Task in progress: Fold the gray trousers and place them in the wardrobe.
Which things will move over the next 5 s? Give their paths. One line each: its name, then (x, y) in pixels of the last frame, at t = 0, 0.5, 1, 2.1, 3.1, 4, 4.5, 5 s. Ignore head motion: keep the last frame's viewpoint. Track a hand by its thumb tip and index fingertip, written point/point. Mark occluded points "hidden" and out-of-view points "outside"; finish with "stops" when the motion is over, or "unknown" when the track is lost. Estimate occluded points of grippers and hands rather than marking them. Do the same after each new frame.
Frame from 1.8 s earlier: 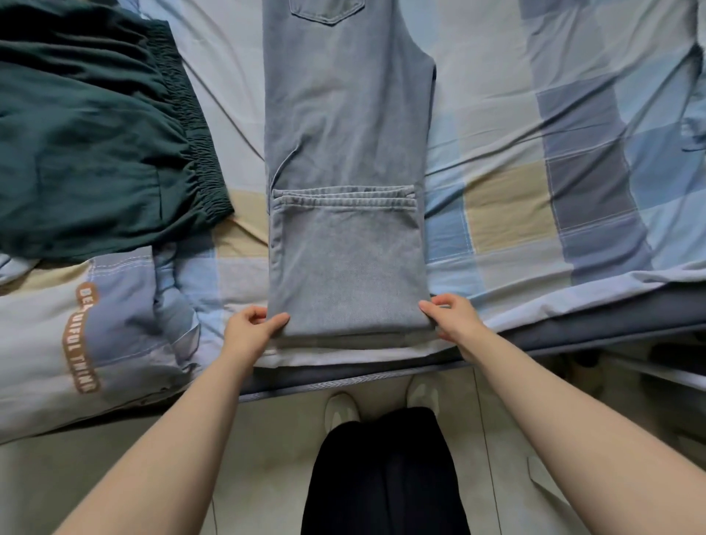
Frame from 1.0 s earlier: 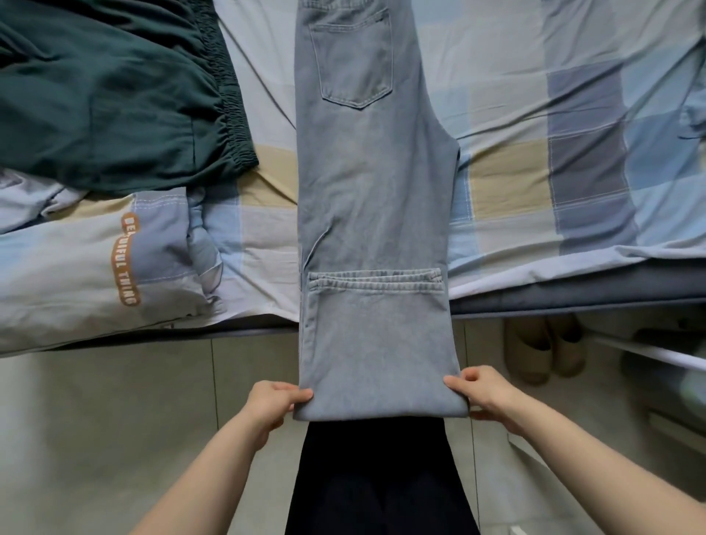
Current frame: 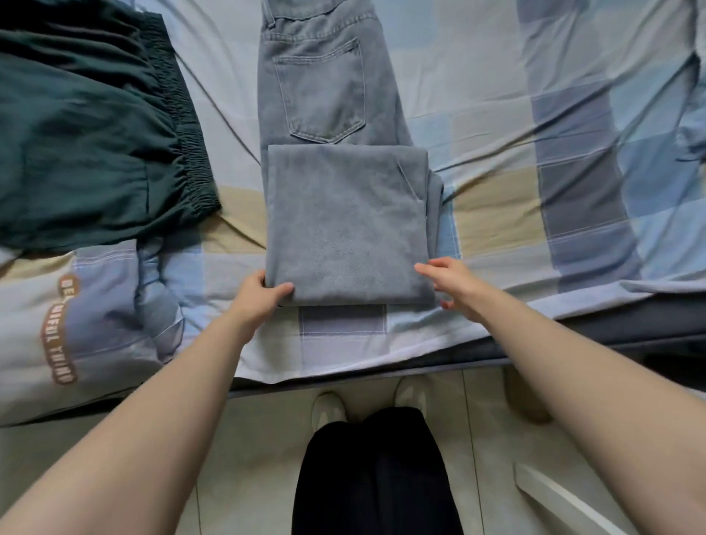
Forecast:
gray denim trousers: (344, 182) (345, 182) (350, 286) (334, 272) (337, 266) (320, 171) (358, 279) (356, 279)
left hand: (294, 287)/(284, 279) (290, 277)/(289, 267) (302, 431)/(301, 424) (372, 360)/(360, 361) (271, 334)/(306, 316) (277, 236)/(269, 230) (307, 357)/(309, 342) (294, 293)/(291, 297)
right hand: (415, 263)/(424, 264) (408, 271)/(418, 262) (435, 413)/(438, 416) (379, 297)/(392, 301) (413, 302)/(381, 303) (386, 192)/(392, 197) (433, 319)/(429, 308) (419, 262)/(426, 268)

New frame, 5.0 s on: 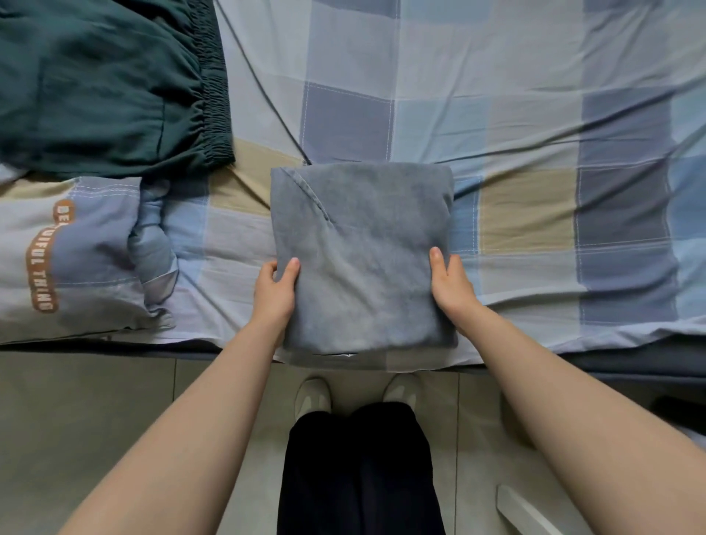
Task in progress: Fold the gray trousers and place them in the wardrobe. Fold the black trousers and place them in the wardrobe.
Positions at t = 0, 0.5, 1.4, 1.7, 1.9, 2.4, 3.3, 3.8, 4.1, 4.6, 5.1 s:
gray denim trousers: (363, 258) (388, 329) hidden hidden hidden hidden hidden outside outside outside outside
left hand: (295, 260)/(292, 266) (281, 297)/(288, 313) unknown
right hand: (433, 249)/(439, 259) (506, 332)/(511, 337) unknown

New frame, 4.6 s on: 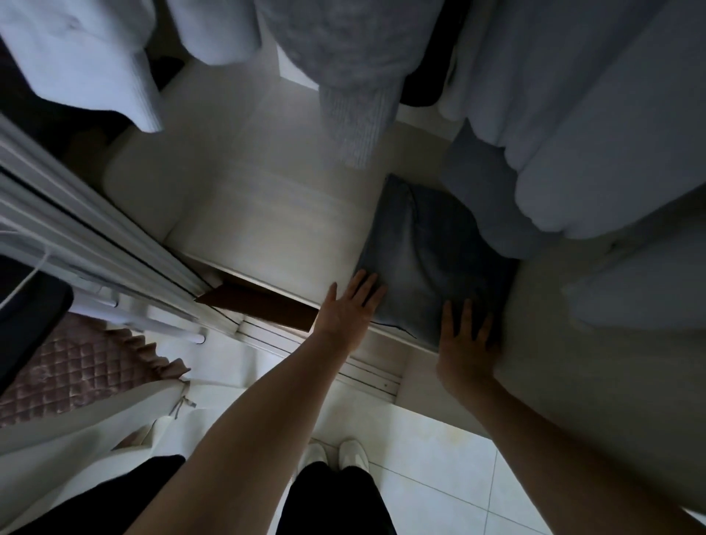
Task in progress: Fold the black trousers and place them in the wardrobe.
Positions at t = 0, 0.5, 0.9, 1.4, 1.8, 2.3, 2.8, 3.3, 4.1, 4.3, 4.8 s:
black trousers: (99, 502) (99, 502) (99, 502) outside outside hidden hidden hidden hidden hidden hidden
left hand: (362, 321)/(383, 280) (256, 406)/(253, 339) unknown
right hand: (439, 350)/(456, 300) (326, 413)/(327, 336) outside outside unknown

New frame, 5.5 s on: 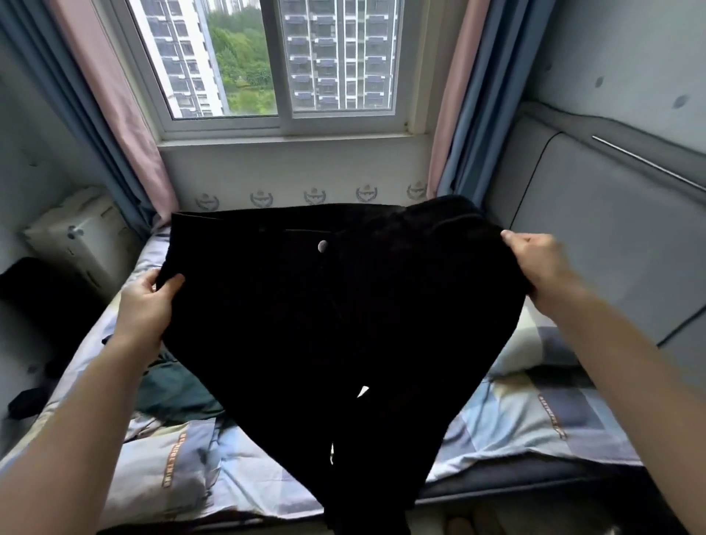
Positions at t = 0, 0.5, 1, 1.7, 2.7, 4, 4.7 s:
black trousers: (342, 347) (357, 391) (344, 343) (334, 326) (329, 354) (343, 352) (333, 354)
left hand: (183, 275)/(189, 274) (213, 292)/(219, 291) (216, 254)/(228, 257) (308, 381)/(303, 370) (259, 468)/(257, 486) (351, 424)/(354, 427) (359, 376)/(356, 373)
right hand: (498, 230)/(489, 252) (483, 278)/(473, 287) (448, 221)/(436, 221) (381, 351)/(383, 353) (314, 446)/(312, 450) (404, 402)/(404, 388) (361, 332)/(370, 333)

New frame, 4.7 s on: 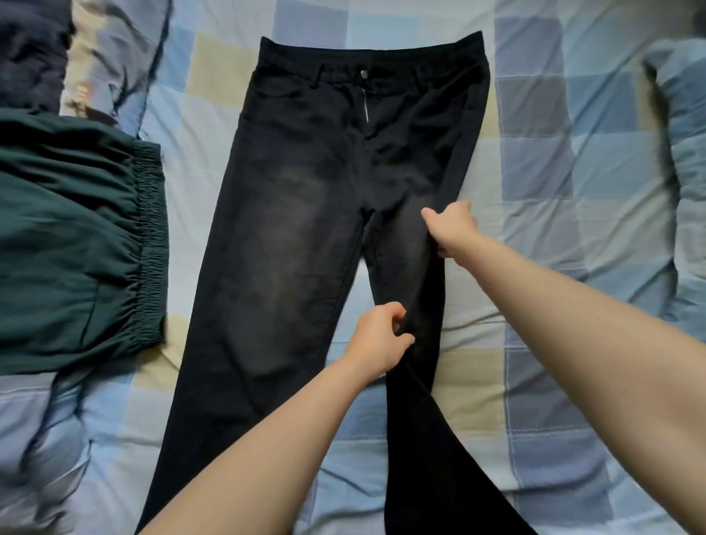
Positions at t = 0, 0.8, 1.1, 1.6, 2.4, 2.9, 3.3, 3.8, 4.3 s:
black trousers: (347, 248) (277, 263) (272, 263) (276, 273) (285, 301) (259, 322) (252, 335) (241, 372) (248, 397)
left hand: (406, 337)/(402, 332) (194, 330)/(198, 326) (201, 350)/(208, 334) (196, 341)/(199, 343) (210, 394)/(201, 393) (222, 425)/(239, 439) (163, 530)/(174, 520) outside outside
right hand: (429, 214)/(447, 216) (255, 189)/(221, 172) (234, 186)/(226, 184) (368, 201)/(372, 208) (337, 327)/(352, 346) outside (235, 490)/(240, 482) (258, 512)/(261, 498) outside

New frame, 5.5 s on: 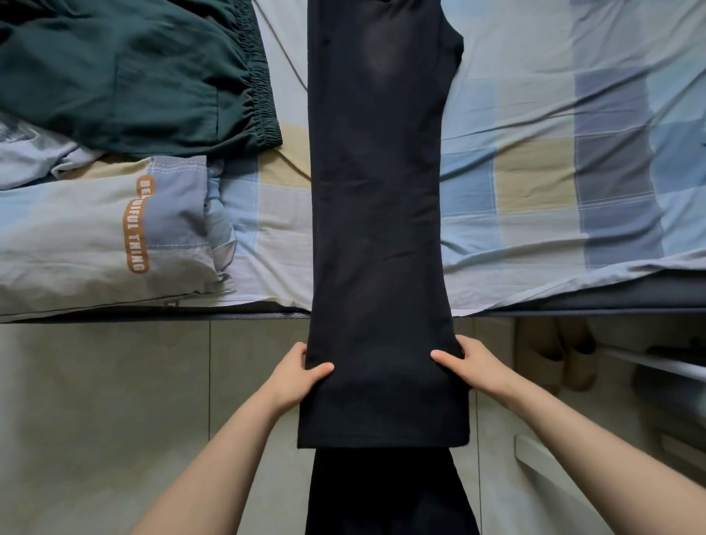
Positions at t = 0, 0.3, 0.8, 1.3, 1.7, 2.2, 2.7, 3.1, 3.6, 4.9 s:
black trousers: (377, 221) (380, 193) (385, 92) (385, 109) (384, 126) (395, 183) (396, 138) (384, 91) (379, 97) (389, 151)
left hand: (331, 366)/(318, 353) (319, 362)/(324, 322) (326, 177)/(322, 192) (332, 248)/(328, 243) (327, 246)/(314, 260) (334, 370)/(336, 308) (326, 277)/(337, 273) (327, 112)/(326, 124) (333, 206)/(321, 206) (434, 185)/(427, 180)
right hand: (430, 353)/(430, 349) (453, 332)/(441, 315) (453, 171)/(444, 187) (429, 226)/(423, 232) (432, 243)/(434, 254) (465, 351)/(449, 315) (500, 232)/(475, 246) (460, 96)/(454, 109) (427, 194)/(436, 191) (458, 198)/(473, 193)

